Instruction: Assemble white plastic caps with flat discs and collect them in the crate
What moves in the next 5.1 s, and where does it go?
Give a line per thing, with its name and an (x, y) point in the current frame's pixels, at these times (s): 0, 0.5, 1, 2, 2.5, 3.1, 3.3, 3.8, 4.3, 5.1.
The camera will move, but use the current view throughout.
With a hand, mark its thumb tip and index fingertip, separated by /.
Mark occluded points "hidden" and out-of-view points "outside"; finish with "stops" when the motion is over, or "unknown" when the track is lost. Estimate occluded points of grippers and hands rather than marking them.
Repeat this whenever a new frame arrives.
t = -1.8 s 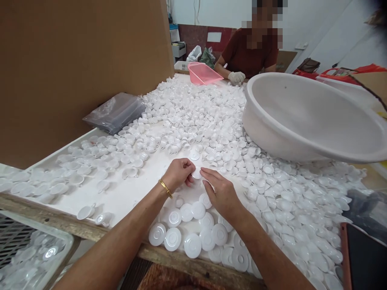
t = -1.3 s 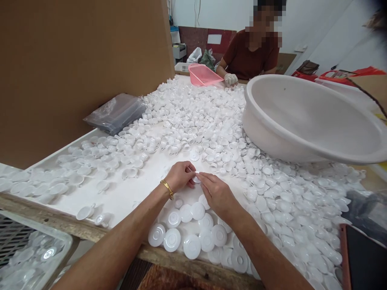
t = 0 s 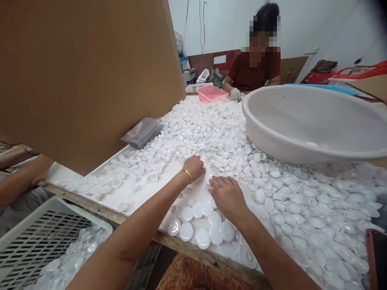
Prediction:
white plastic cap with disc: hidden hidden hidden hidden hidden (187, 176) (174, 168) (176, 169) (178, 168) (182, 172)
left hand: (203, 166)/(202, 169) (185, 174)/(187, 172) (191, 178)/(192, 181) (194, 181)/(195, 179) (199, 184)/(201, 181) (188, 176)/(190, 174) (174, 167)/(174, 164) (178, 169)/(178, 167) (179, 168)/(180, 167) (181, 171)/(184, 168)
right hand: (212, 189)/(209, 182) (201, 188)/(197, 181) (195, 192)/(191, 184) (198, 190)/(194, 181) (246, 217)/(246, 211) (193, 184)/(188, 182) (185, 177)/(180, 170) (182, 176)/(177, 172) (185, 178)/(179, 171) (188, 179)/(184, 173)

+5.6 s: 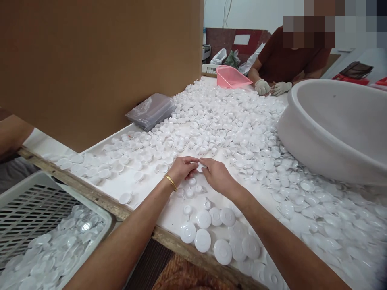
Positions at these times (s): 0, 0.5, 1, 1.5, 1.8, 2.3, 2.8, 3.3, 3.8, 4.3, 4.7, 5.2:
white plastic cap with disc: (200, 168) (197, 162) (198, 173) (198, 166) (197, 167) (199, 165) (233, 197) hidden hidden hidden hidden hidden
handful of assembled white caps: hidden hidden hidden hidden hidden hidden hidden hidden (260, 220) (260, 220) (251, 207) (261, 204)
left hand: (201, 165)/(201, 162) (197, 161)/(196, 164) (198, 174)/(190, 176) (196, 163)/(191, 165) (197, 162)/(193, 164) (201, 162)/(200, 163) (219, 177)/(218, 173) (244, 206)/(246, 187) (251, 196)/(254, 187) (222, 205)/(231, 180) (226, 207)/(235, 183) (251, 210)/(248, 184)
right hand: (205, 168)/(197, 161) (202, 164)/(193, 160) (201, 175)/(204, 175) (198, 162)/(200, 163) (197, 162)/(199, 163) (197, 162)/(201, 163) (251, 193)/(243, 185) (246, 213)/(247, 189) (257, 241)/(260, 202) (255, 236)/(256, 199) (247, 218)/(248, 187) (255, 212)/(252, 181)

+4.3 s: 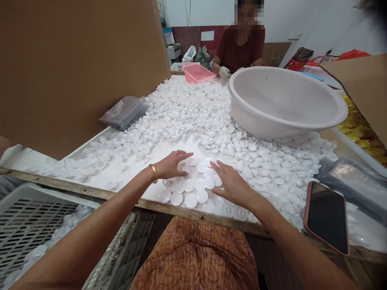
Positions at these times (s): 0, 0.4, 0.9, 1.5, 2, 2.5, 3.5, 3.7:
handful of assembled white caps: (203, 171) (203, 166) (206, 161) (22, 230) hidden hidden hidden hidden
handful of assembled white caps: (186, 194) (186, 194) (186, 194) (186, 194) (186, 194) (186, 194) (163, 191) (63, 230)
left hand: (187, 173)/(194, 155) (193, 175)/(200, 158) (206, 170)/(207, 155) (39, 238)/(60, 206) (36, 247)/(49, 233) (171, 208)/(171, 187) (155, 203)/(155, 180) (61, 243)/(64, 218)
right hand: (213, 188)/(211, 164) (208, 179)/(207, 157) (211, 171)/(209, 152) (56, 234)/(60, 207) (46, 249)/(47, 233) (199, 204)/(197, 176) (160, 200)/(161, 179) (59, 246)/(69, 216)

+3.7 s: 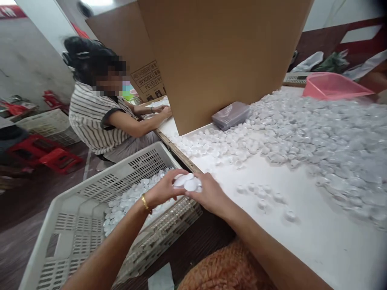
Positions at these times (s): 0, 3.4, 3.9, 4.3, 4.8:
small white plastic cap: hidden hidden hidden (343, 204) (328, 209)
left hand: (188, 191)/(190, 175) (280, 160)/(283, 154) (318, 189)/(322, 185) (335, 204)/(322, 201) (293, 179)/(289, 176)

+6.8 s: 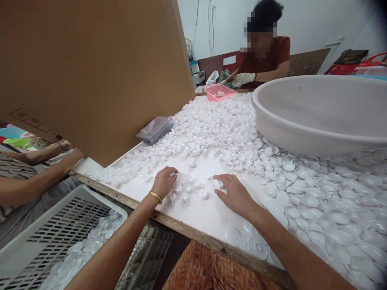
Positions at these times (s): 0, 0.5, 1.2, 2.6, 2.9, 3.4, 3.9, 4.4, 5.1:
left hand: (176, 174)/(179, 172) (173, 175)/(176, 172) (205, 170)/(214, 165) (182, 174)/(187, 168) (173, 186)/(174, 178) (201, 170)/(203, 165) (205, 162)/(209, 164) (204, 169)/(208, 168) (221, 175)/(223, 171)
right hand: (219, 189)/(215, 177) (219, 189)/(214, 176) (218, 189)/(214, 175) (218, 190)/(214, 177) (218, 190)/(214, 177) (216, 189)/(212, 174) (215, 191)/(210, 172) (210, 190)/(208, 173) (279, 235)/(275, 212)

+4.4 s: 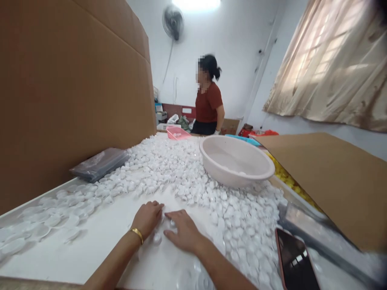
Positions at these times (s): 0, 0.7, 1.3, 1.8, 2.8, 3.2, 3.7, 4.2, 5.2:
flat white plastic disc: hidden hidden (191, 224) (171, 221) (177, 216) (179, 217) (177, 224) (177, 224) hidden
flat white plastic disc: hidden hidden hidden hidden hidden hidden (209, 249) (180, 221) (174, 219)
left hand: (159, 210)/(164, 208) (177, 213)/(179, 209) (174, 228)/(178, 223) (166, 222)/(170, 219) (169, 231)/(174, 229) (173, 231)/(177, 231) (200, 264)/(202, 262) (168, 229)/(169, 233) (168, 228)/(175, 225)
right hand: (165, 234)/(164, 214) (222, 265)/(218, 241) (193, 221)/(189, 217) (176, 224)/(173, 224) (178, 229)/(174, 223) (180, 229)/(174, 221) (212, 248)/(207, 243) (177, 225)/(176, 213) (172, 225)/(175, 219)

